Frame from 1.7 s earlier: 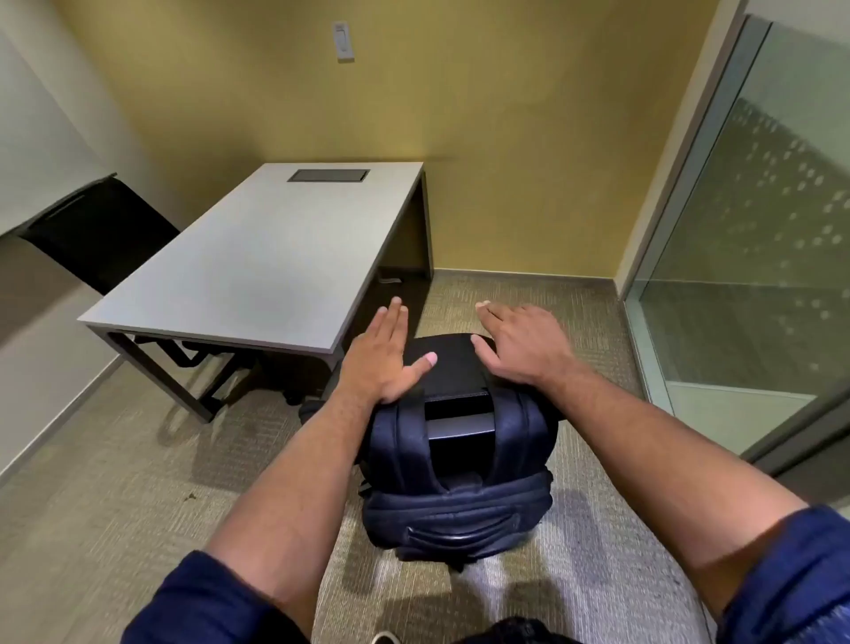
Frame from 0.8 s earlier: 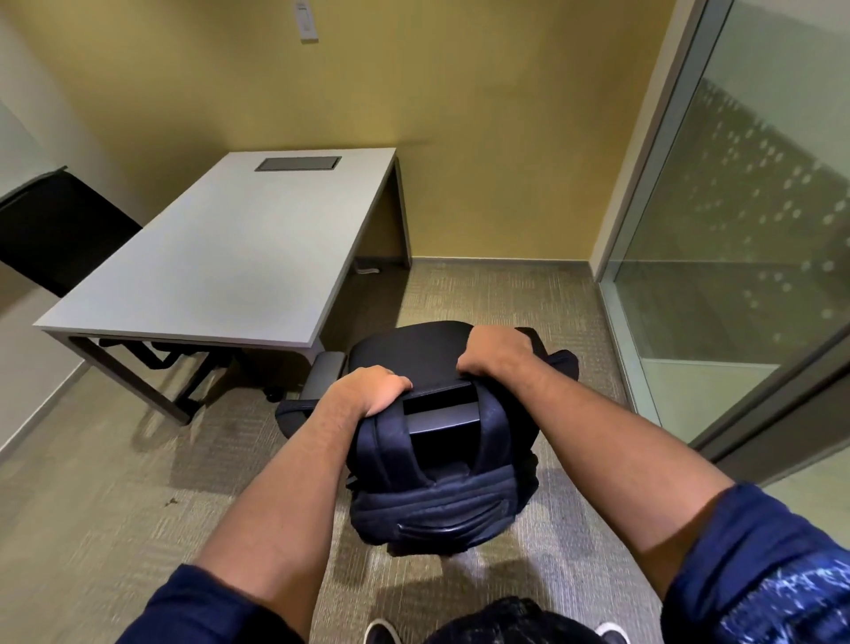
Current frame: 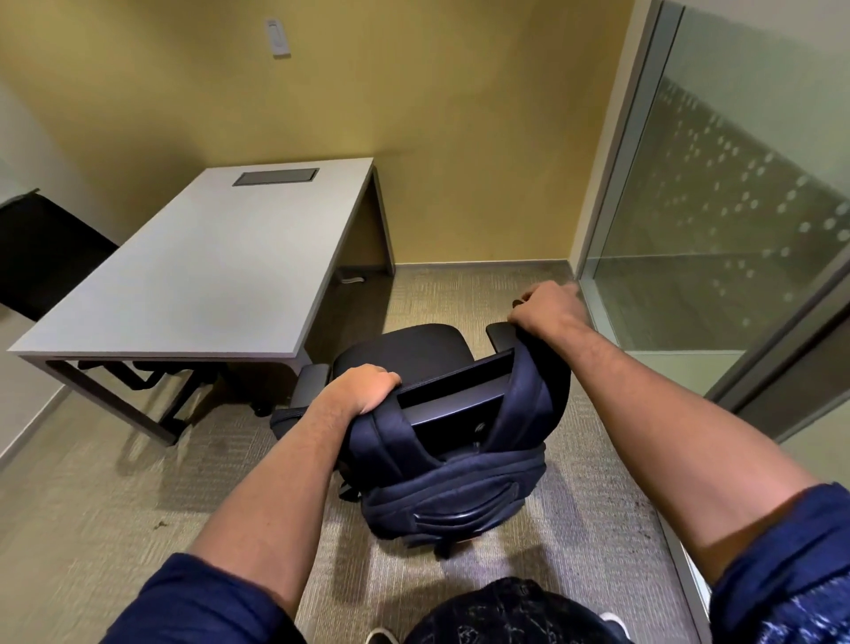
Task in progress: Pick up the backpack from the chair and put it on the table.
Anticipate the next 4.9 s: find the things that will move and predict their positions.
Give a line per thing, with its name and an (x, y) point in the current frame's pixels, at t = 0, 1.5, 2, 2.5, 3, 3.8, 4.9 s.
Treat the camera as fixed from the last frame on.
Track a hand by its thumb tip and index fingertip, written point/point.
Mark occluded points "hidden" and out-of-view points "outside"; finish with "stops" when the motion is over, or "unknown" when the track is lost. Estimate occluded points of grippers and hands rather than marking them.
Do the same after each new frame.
black backpack with red logo: (454, 471) (448, 475) (433, 474) (428, 475) (406, 485) (442, 503) (581, 522)
left hand: (383, 383)/(390, 387) (362, 473)/(365, 393) (333, 452)/(316, 388) (324, 438)/(292, 391) (273, 442)/(239, 423) (316, 479)/(362, 441) (541, 412)/(569, 387)
right hand: (519, 317)/(525, 304) (520, 333)/(517, 312) (516, 331)/(520, 313) (513, 330)/(520, 316) (502, 338)/(508, 325) (517, 320)/(524, 336) (639, 337)/(642, 321)

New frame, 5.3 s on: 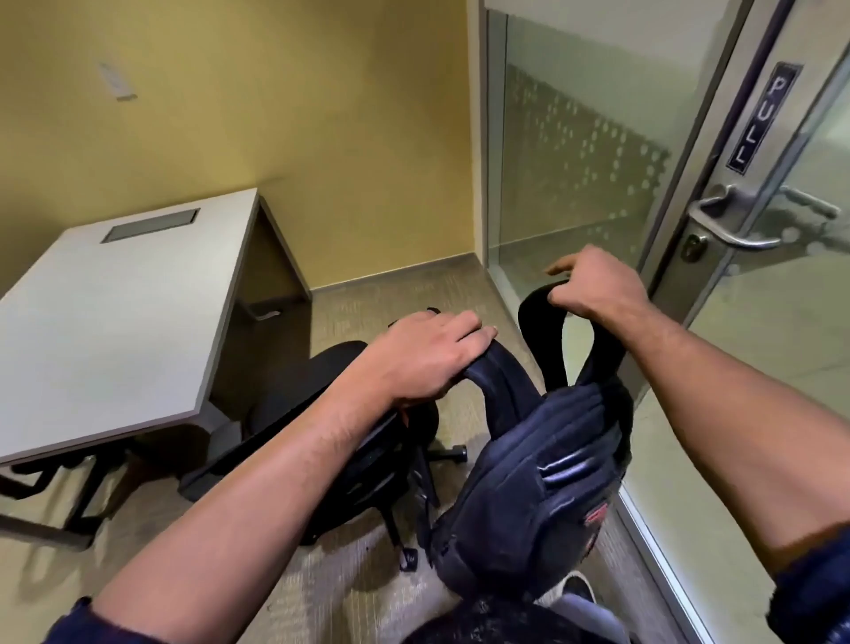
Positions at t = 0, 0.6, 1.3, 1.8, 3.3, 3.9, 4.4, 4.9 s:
black backpack with red logo: (535, 485) (583, 325) (509, 265) (475, 208) (403, 115) (316, 125) (244, 103) (201, 110)
left hand: (458, 350)/(491, 315) (478, 256)/(497, 211) (388, 211)/(398, 192) (402, 163)/(399, 183) (348, 80)/(335, 80) (248, 63)/(241, 63) (167, 40)/(161, 38) (110, 49)/(103, 48)
right hand: (560, 298)/(541, 273) (595, 170)/(611, 177) (502, 110)/(515, 123) (456, 71)/(468, 76) (369, 33)/(373, 33) (284, 41)/(283, 41) (212, 22)/(208, 24) (154, 34)/(152, 37)

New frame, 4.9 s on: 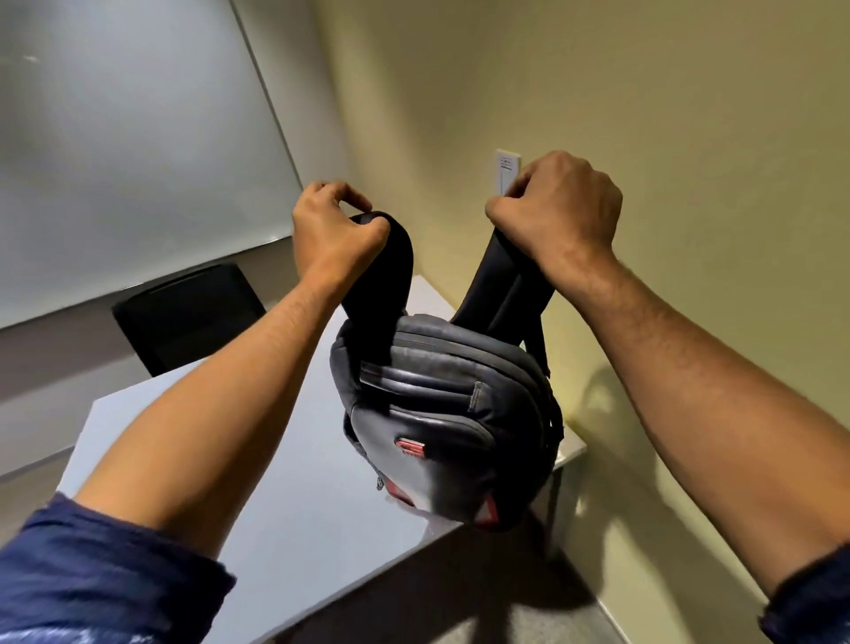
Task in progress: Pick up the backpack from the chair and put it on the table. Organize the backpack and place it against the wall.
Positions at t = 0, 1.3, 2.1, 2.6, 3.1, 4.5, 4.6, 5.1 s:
black backpack with red logo: (446, 414) (434, 376) (434, 384) (432, 378) (412, 393) (464, 398) (470, 400) (471, 360)
left hand: (372, 217)/(369, 208) (398, 231)/(398, 221) (420, 307)/(418, 296) (414, 293)/(398, 291) (399, 259)/(383, 273) (442, 286)/(451, 272) (447, 280)/(453, 267) (457, 255)/(445, 240)
right hand: (507, 202)/(515, 199) (432, 261)/(461, 240) (417, 310)/(428, 286) (423, 292)/(427, 282) (408, 261)/(397, 251) (419, 299)/(440, 259) (425, 305)/(446, 255) (458, 264)/(462, 225)

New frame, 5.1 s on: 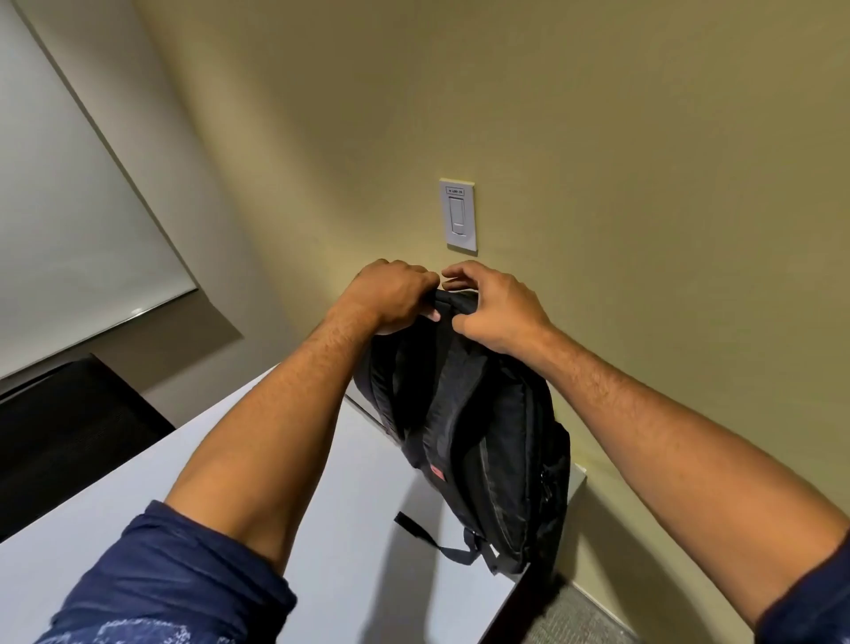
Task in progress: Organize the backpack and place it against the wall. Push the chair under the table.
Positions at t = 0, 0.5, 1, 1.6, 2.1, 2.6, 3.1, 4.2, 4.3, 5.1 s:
black backpack with red logo: (475, 425) (491, 408) (487, 406) outside stops
left hand: (441, 307)/(422, 292) (469, 305)/(461, 272) (464, 338)/(454, 295) (365, 407)/(345, 361) (391, 478)/(365, 423) (447, 592)/(402, 528) outside unknown
right hand: (455, 320)/(445, 272) (495, 309)/(495, 283) (514, 322)/(516, 288) (460, 380)/(479, 335) (484, 452)/(505, 397) (519, 547)/(521, 477) outside/(458, 594) outside outside unknown

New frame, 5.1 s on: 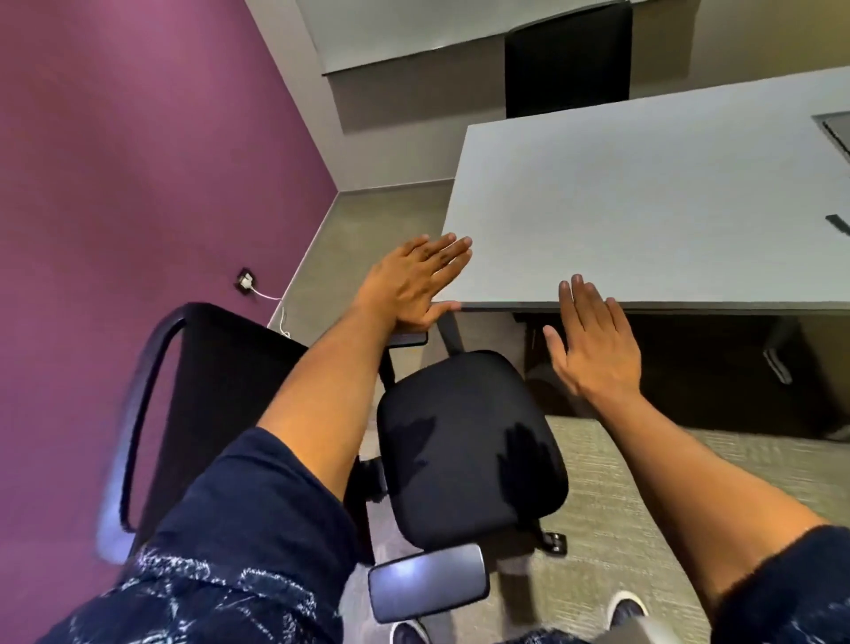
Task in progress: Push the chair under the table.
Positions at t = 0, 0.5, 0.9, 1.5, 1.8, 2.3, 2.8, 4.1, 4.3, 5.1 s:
black office chair with armrests: (385, 458) (385, 458) (385, 458) (360, 457) (362, 469) (376, 470) (399, 477) (499, 477) (503, 481) (538, 469)
left hand: (459, 299)/(465, 245) (295, 314)/(305, 264) (264, 323)/(270, 272) (196, 307)/(209, 275) (195, 307)/(208, 285) (197, 323)/(211, 304) (226, 337)/(237, 326) (336, 606)/(417, 499) (354, 598)/(418, 499) (440, 610)/(517, 538)
right hand: (551, 327)/(574, 286) (413, 369)/(439, 327) (395, 365)/(420, 325) (232, 337)/(255, 298) (107, 351)/(156, 302) (124, 408)/(181, 338) (146, 438)/(204, 359) (332, 583)/(436, 490) (349, 580)/(446, 487) (437, 609)/(494, 529)

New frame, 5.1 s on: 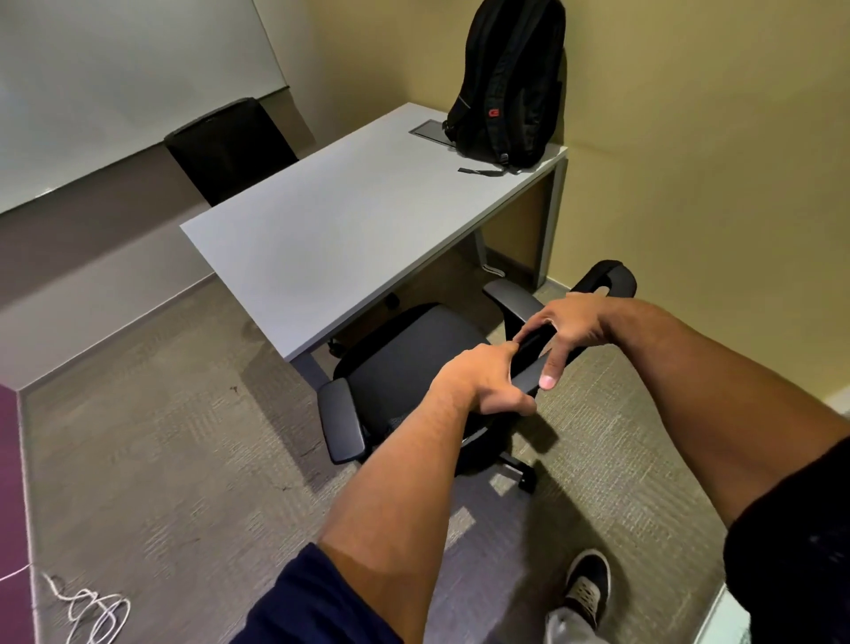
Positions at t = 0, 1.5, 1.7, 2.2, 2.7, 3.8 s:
black office chair with armrests: (465, 392) (536, 285) (537, 270) (534, 242) (498, 222) (470, 209)
left hand: (534, 406)/(520, 350) (639, 266)/(605, 243) (620, 255)/(592, 230) (565, 234)/(531, 203) (538, 214)/(506, 163) (483, 185)/(427, 157)
right hand: (538, 383)/(510, 351) (632, 242)/(594, 226) (619, 230)/(582, 210) (564, 211)/(537, 191) (533, 191)/(513, 176) (457, 163)/(452, 157)

